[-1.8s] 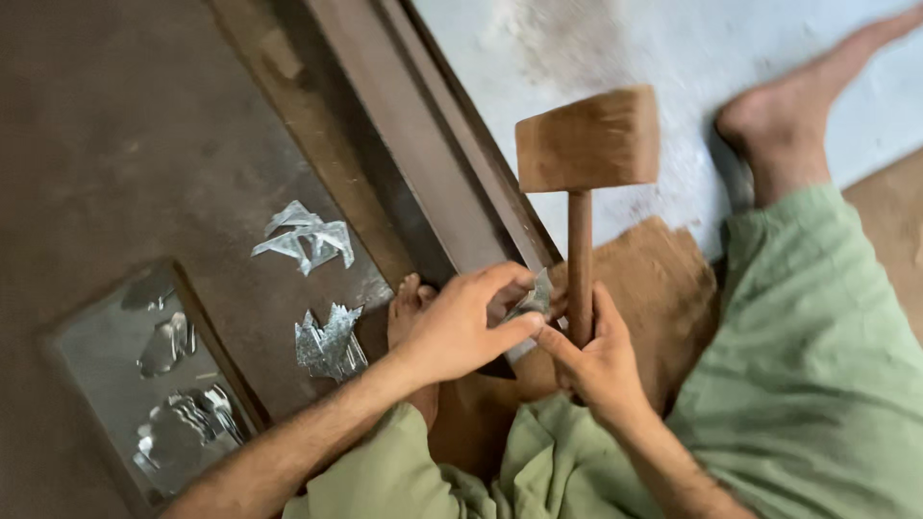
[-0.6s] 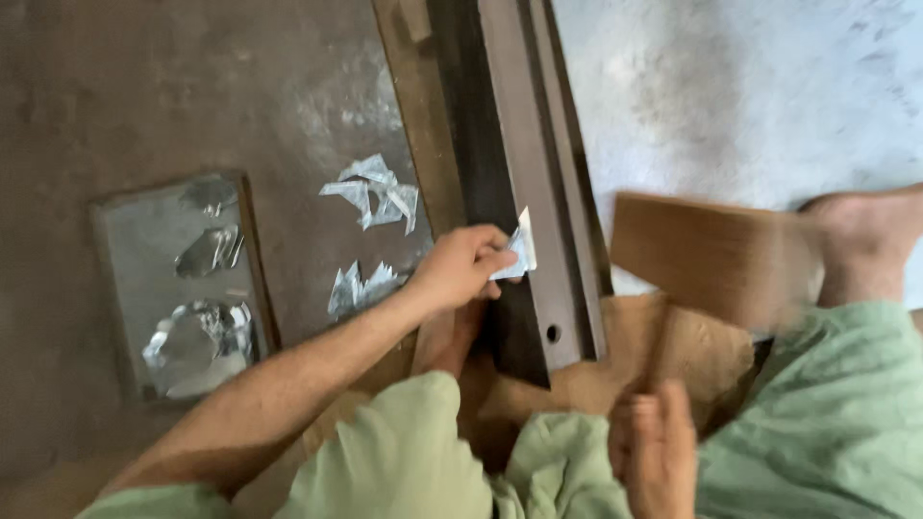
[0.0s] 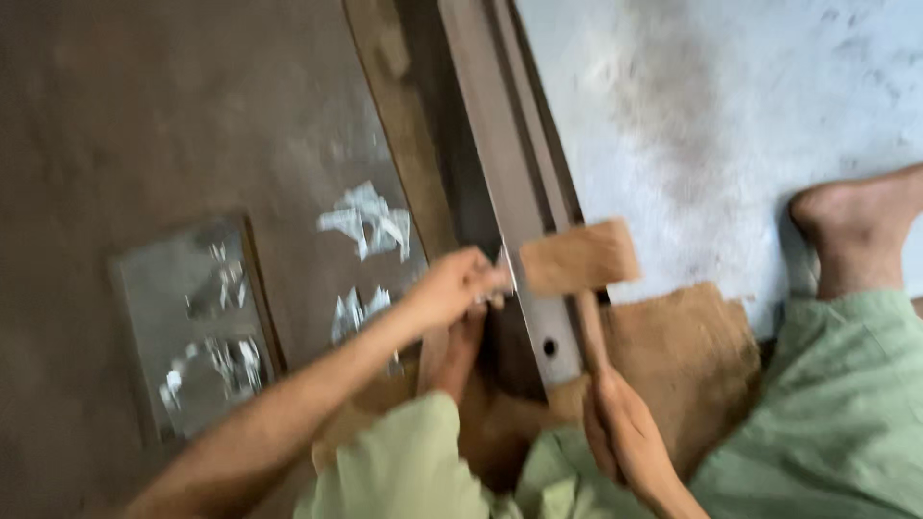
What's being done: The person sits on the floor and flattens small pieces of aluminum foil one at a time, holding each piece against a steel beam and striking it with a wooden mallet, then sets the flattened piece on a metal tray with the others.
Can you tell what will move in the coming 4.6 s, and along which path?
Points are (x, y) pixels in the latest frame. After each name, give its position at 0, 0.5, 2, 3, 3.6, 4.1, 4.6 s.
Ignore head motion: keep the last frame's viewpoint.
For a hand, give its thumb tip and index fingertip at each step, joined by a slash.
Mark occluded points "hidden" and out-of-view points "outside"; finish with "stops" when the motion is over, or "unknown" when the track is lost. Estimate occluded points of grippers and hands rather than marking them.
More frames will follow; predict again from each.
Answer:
wooden mallet: (583, 277) (643, 335) (577, 325) (595, 333) stops
triangular silver metal piece: (505, 271) (515, 285) (458, 262) (425, 290) (386, 248) (387, 236) (387, 236)
left hand: (499, 278)/(487, 284) (508, 300)/(500, 283) (452, 232)/(437, 203) (438, 254)/(423, 236) (395, 221)/(386, 186) (375, 344)/(350, 299) (464, 302)/(463, 294)
right hand: (615, 386)/(598, 416) (638, 443)/(639, 461) (572, 420)/(575, 438) (572, 423)/(579, 440) (573, 422)/(579, 437) (571, 418)/(577, 435) (572, 417)/(579, 429)

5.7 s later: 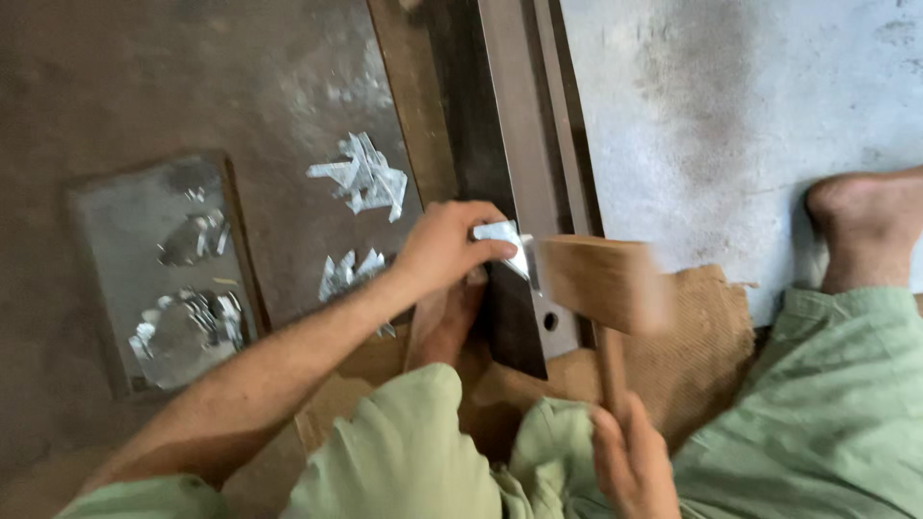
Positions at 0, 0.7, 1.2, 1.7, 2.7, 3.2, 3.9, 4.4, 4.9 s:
wooden mallet: (604, 303) (627, 272) (603, 276) (761, 279) hidden hidden (617, 312) (812, 347) (604, 272)
triangular silver metal piece: (508, 244) (508, 246) (508, 240) (574, 228) hidden (522, 223) (520, 249) stops
left hand: (510, 251)/(503, 234) (511, 253)/(481, 218) (513, 243)/(490, 212) (554, 225)/(559, 231) (500, 263)/(503, 240) (531, 246)/(532, 201) (513, 248)/(516, 240) (517, 251)/(515, 244) (517, 249)/(507, 257)
right hand: (604, 422)/(610, 415) (642, 381)/(607, 402) (630, 370)/(610, 413) (650, 351)/(637, 373) unknown

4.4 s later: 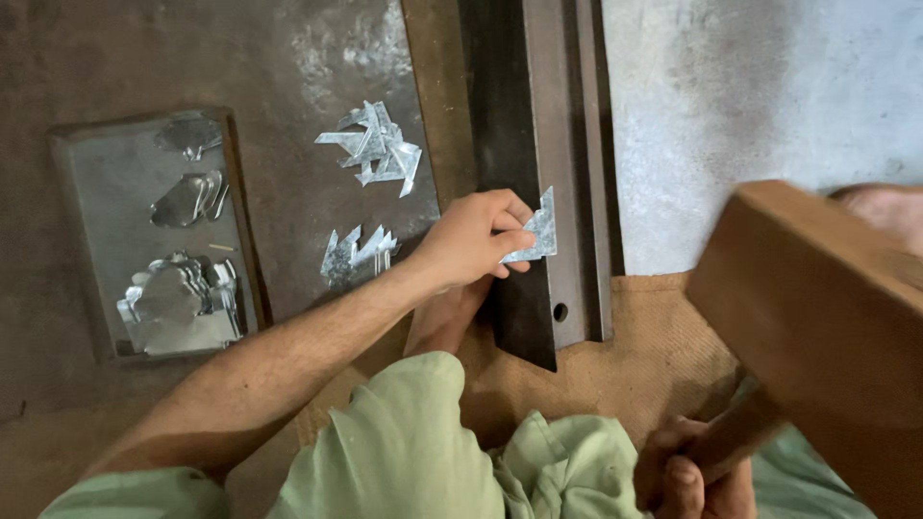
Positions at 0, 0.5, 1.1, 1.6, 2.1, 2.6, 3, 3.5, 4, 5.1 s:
wooden mallet: (815, 353) (611, 266) (625, 242) (809, 314) (638, 279) (606, 305) (593, 294) (603, 288) (733, 354) (617, 248)
triangular silver metal piece: (537, 234) (529, 235) (524, 236) (606, 249) (582, 254) (497, 163) (412, 134) (412, 134) (412, 134) hidden
triangular silver metal piece: hidden hidden hidden hidden hidden hidden hidden (523, 246) (536, 227) (524, 219)
left hand: (529, 238)/(526, 230) (528, 235)/(516, 243) (522, 238)/(505, 242) (594, 236)/(598, 237) (574, 229)/(574, 232) (465, 165)/(465, 145) (381, 296)/(359, 256) (508, 258)/(507, 234) (530, 232)/(525, 206) (528, 231)/(497, 193)
right hand: (673, 452)/(672, 442) (630, 384)/(619, 412) (637, 356)/(613, 387) (704, 418)/(690, 436) (604, 393)/(590, 404) (585, 399)/(576, 422) (567, 385)/(565, 401) (578, 380)/(580, 394) (639, 446)/(628, 442) (635, 361)/(607, 394)

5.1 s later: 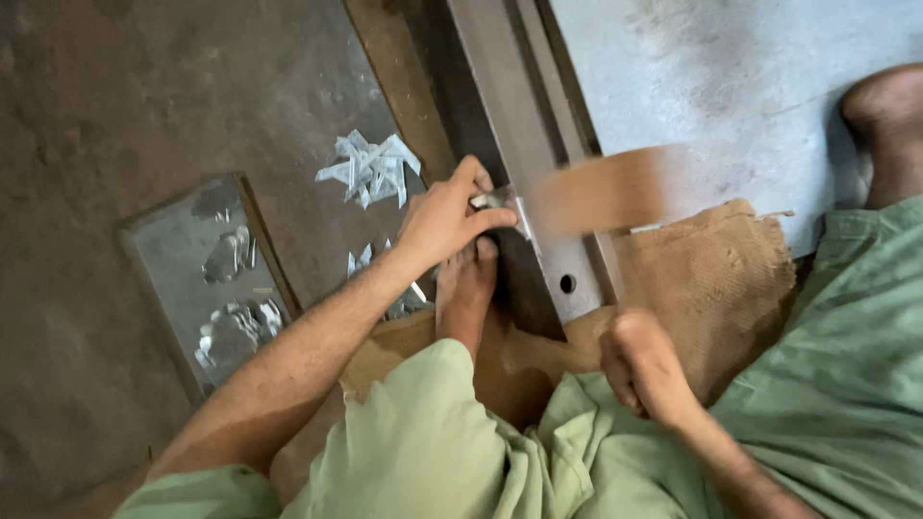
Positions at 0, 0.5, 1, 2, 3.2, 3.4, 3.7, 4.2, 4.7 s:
wooden mallet: (603, 212) (684, 224) (649, 203) (601, 231) (786, 204) (681, 188) (663, 187) (757, 208) (740, 244)
triangular silver metal piece: (508, 206) (569, 153) (561, 195) (519, 197) (510, 205) (509, 203) (505, 215) (600, 221) (568, 215)
left hand: (511, 217)/(479, 188) (532, 168)/(529, 158) (547, 197)/(550, 199) (503, 204)/(502, 200) (502, 207)/(498, 207) (502, 213)/(488, 215) (505, 217)/(486, 218) (575, 208)/(578, 193) (555, 200)/(558, 201)
right hand: (642, 318)/(625, 355) (675, 327)/(662, 353) (632, 309)/(625, 331) (600, 332)/(605, 344) (660, 314)/(638, 347) (667, 309)/(639, 338) (659, 304)/(628, 331) (705, 345)/(685, 354) (661, 336)/(645, 360)

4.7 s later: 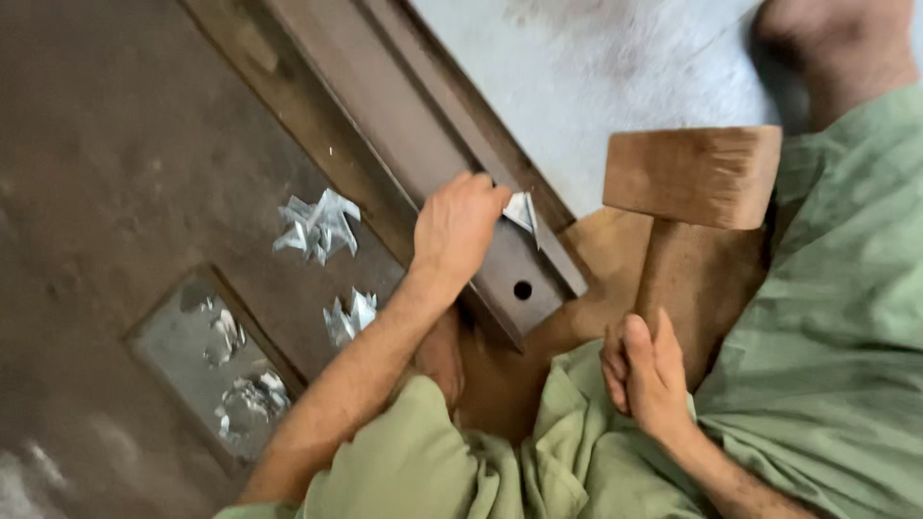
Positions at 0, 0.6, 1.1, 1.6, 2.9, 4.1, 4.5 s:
wooden mallet: (682, 202) (589, 252) (556, 254) (558, 242) (739, 182) (734, 178) (560, 195)
triangular silver metal piece: (521, 212) (437, 195) (332, 199) hidden hidden hidden hidden
triangular silver metal piece: hidden hidden (375, 320) (442, 241) (453, 224) (516, 202) (516, 209)
left hand: (488, 208)/(493, 207) (388, 215)/(388, 207) (408, 332)/(358, 325) (433, 260)/(428, 245) (446, 236)/(429, 212) (491, 208)/(496, 209) (484, 217)/(486, 220)
right hand: (626, 318)/(620, 344) (603, 355)/(596, 379) (571, 349)/(579, 359) (583, 337)/(584, 350) (651, 351)/(633, 344) (628, 317)/(624, 330) (578, 318)/(586, 332)

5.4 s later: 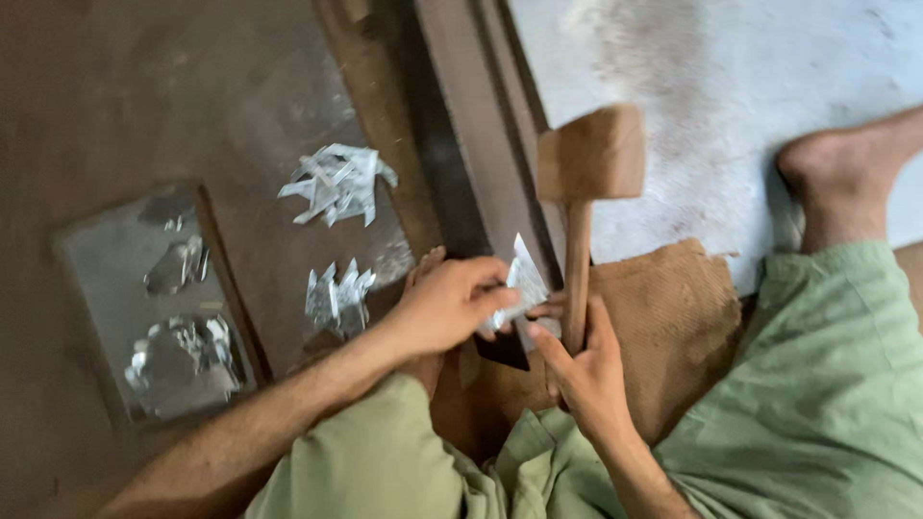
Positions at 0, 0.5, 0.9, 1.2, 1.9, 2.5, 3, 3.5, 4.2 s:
wooden mallet: (586, 180) (587, 270) (774, 307) (729, 263) (649, 244) (763, 272) (637, 262) (616, 283) (579, 292)
triangular silver metal piece: (521, 285) (488, 235) (486, 236) (488, 237) (478, 248) (559, 236) (552, 240) (575, 257) (354, 236)
left hand: (513, 294)/(507, 297) (478, 240)/(484, 246) (478, 241)/(481, 248) (477, 243)/(475, 250) (475, 246)/(462, 251) (541, 226)/(542, 228) (527, 224)/(527, 227) (542, 240)/(544, 233) (328, 238)/(324, 223)
right hand: (537, 330)/(550, 314) (598, 390)/(586, 391) (634, 385)/(627, 388) (622, 376)/(600, 400) (593, 354)/(585, 375) (681, 402)/(678, 413) (596, 374)/(592, 388) (602, 390)/(588, 413) (560, 387)/(567, 404)

